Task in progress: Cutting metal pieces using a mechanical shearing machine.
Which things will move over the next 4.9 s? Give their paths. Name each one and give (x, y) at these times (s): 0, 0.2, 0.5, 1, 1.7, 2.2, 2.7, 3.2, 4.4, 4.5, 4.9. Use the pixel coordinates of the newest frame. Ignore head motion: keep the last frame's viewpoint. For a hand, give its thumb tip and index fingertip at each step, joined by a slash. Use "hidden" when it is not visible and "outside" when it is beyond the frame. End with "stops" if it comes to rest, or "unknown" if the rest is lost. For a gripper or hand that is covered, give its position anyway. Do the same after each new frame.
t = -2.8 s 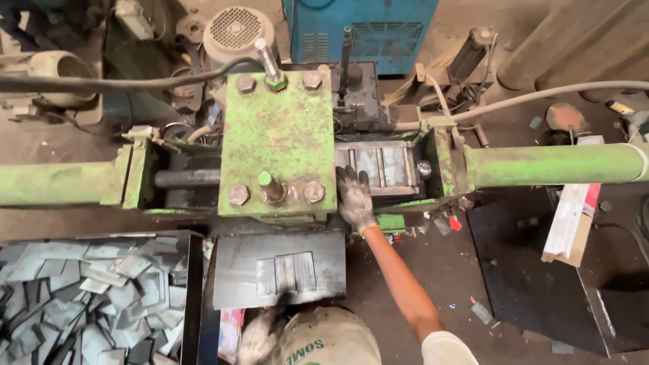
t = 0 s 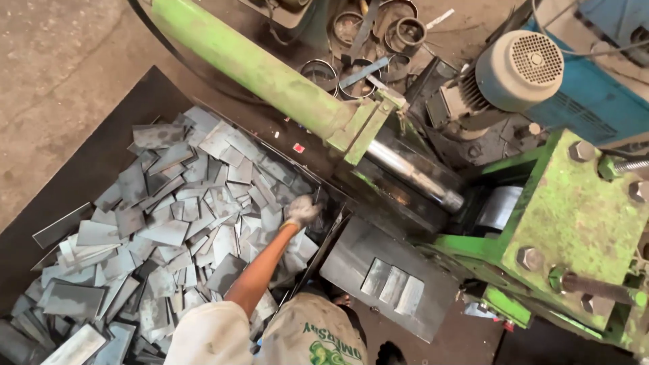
small stack of grey metal plates: hidden hidden (322, 239) (360, 260) (375, 230) (357, 234) (332, 264) (323, 254) (344, 248) (335, 258) (396, 219)
rectangular grey metal plate: hidden hidden hidden hidden (459, 197) (459, 197) (457, 191) (395, 266) (383, 281) stops
rectangular grey metal plate: (447, 215) (447, 215) (447, 215) (447, 215) (447, 215) (447, 215) (447, 215) (447, 215) (444, 177) (452, 188) (403, 288)
left hand: (323, 206)/(311, 205) (313, 217)/(302, 225) (312, 266)/(317, 237) (349, 241)/(344, 236) (364, 226)/(379, 217) (354, 223)/(360, 218) (330, 244)/(343, 252) (324, 264)/(331, 249) (344, 248)/(352, 235) (338, 243)/(344, 246) (398, 212)/(402, 212)

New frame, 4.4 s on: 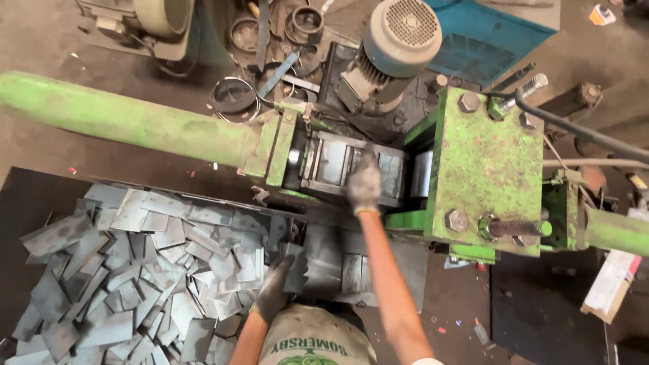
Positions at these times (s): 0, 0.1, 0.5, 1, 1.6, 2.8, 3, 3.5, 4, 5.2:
small stack of grey metal plates: (294, 269) (293, 279) (328, 223) (323, 207) (297, 268) (364, 212) (347, 246) (315, 273) (315, 275) (307, 275)
rectangular grey metal plate: (361, 162) (370, 171) (374, 271) (371, 274) (368, 279) stops
rectangular grey metal plate: (390, 174) (390, 174) (390, 174) (390, 174) (364, 252) (387, 280) stops
left hand: (294, 269)/(298, 253) (289, 265)/(299, 263) (326, 218)/(334, 212) (326, 200)/(321, 193) (292, 258)/(303, 261) (362, 202)/(360, 194) (345, 240)/(347, 231) (317, 265)/(310, 245) (314, 267)/(311, 248) (307, 267)/(309, 257)
right hand: (359, 164)/(373, 152) (369, 167)/(383, 157) (382, 270)/(383, 259) (360, 233)/(365, 217) (382, 257)/(376, 245) (486, 283)/(495, 272) (521, 239)/(549, 223) (509, 222)/(523, 214) (509, 225)/(523, 214) (564, 270)/(565, 259)

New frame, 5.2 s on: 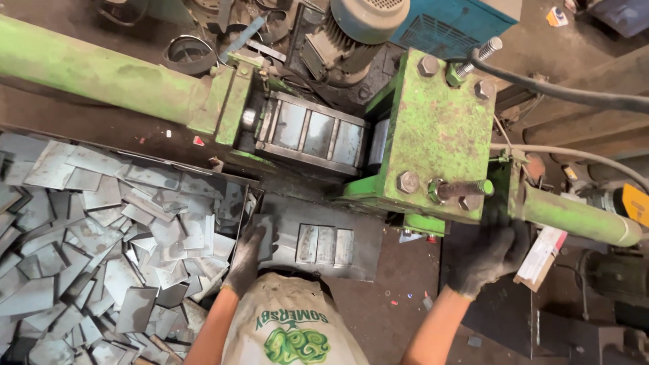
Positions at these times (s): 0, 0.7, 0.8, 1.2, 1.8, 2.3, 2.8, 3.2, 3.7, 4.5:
small stack of grey metal plates: (263, 237) (274, 269) (293, 273) (397, 234) (394, 223) (393, 224) (397, 225) (394, 224) (394, 224) (388, 228)
left hand: (263, 228)/(266, 219) (273, 261)/(273, 252) (292, 264)/(292, 256) (399, 238)/(388, 225) (393, 224)/(390, 212) (391, 223)/(389, 211) (397, 225)/(392, 212) (393, 222)/(388, 210) (393, 222)/(391, 210) (388, 230)/(383, 219)
right hand: (508, 226)/(509, 217) (441, 238)/(446, 234) (463, 237)/(472, 232) (475, 206)/(499, 173) (450, 213)/(457, 188) (446, 213)/(458, 191) (452, 202)/(455, 185) (442, 213)/(446, 190) (436, 209)/(452, 189) (459, 221)/(485, 195)

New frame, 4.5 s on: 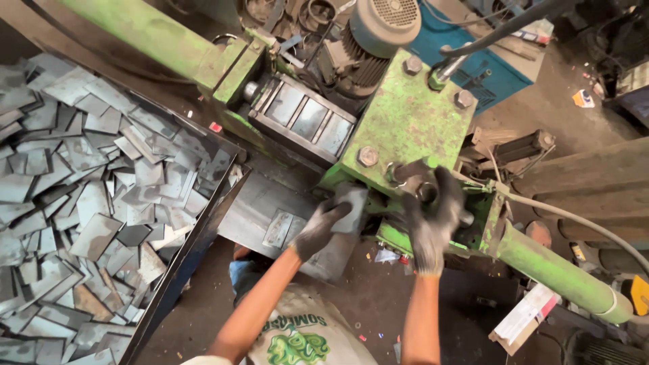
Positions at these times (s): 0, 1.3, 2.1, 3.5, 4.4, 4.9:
small stack of grey metal plates: (349, 208) (268, 276) (210, 289) (207, 287) (266, 274) (247, 294)
rectangular grey metal plate: (335, 134) hidden hidden hidden hidden (433, 183)
left hand: (346, 207)/(347, 200) (261, 272)/(264, 264) outside outside (253, 242)/(282, 243) unknown
right hand: (407, 197)/(435, 176) (311, 285)/(308, 273) (207, 288)/(213, 282) (203, 291)/(217, 275) (367, 282)/(367, 276) (412, 188)/(429, 179)

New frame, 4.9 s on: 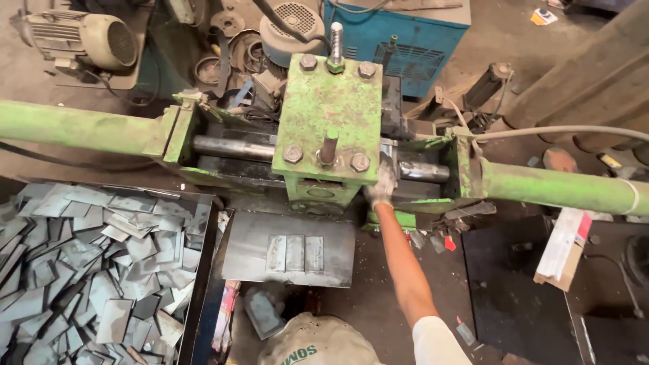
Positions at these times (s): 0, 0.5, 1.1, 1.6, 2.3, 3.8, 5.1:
small stack of grey metal plates: (248, 327) (250, 347) (245, 333) (314, 276) (253, 329) (308, 278) (268, 307)
rectangular grey metal plate: (386, 158) (421, 187) (315, 253) (313, 255) stops
right hand: (372, 171)/(383, 155) (434, 197)/(436, 176) (321, 250)/(326, 243) (337, 277)/(334, 260) (406, 170)/(414, 158) (322, 276)/(318, 258) (366, 194)/(367, 182)

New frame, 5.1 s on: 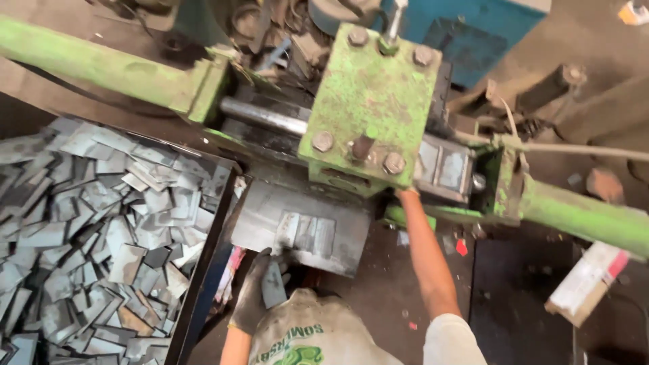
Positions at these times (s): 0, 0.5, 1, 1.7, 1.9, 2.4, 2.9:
small stack of grey metal plates: (273, 285) (240, 304) (254, 285) (228, 360) (229, 354) (302, 250) hidden
rectangular grey metal plate: (427, 162) hidden hidden (276, 221) (281, 228) (285, 227) (291, 225)
left hand: (262, 261)/(270, 252) (224, 280)/(230, 274) (241, 261)/(256, 263) (205, 348)/(210, 338) (204, 347)/(212, 334) (282, 228)/(306, 231) (320, 247)/(327, 248)
right hand: (389, 185)/(393, 172) (446, 163)/(455, 165) unknown

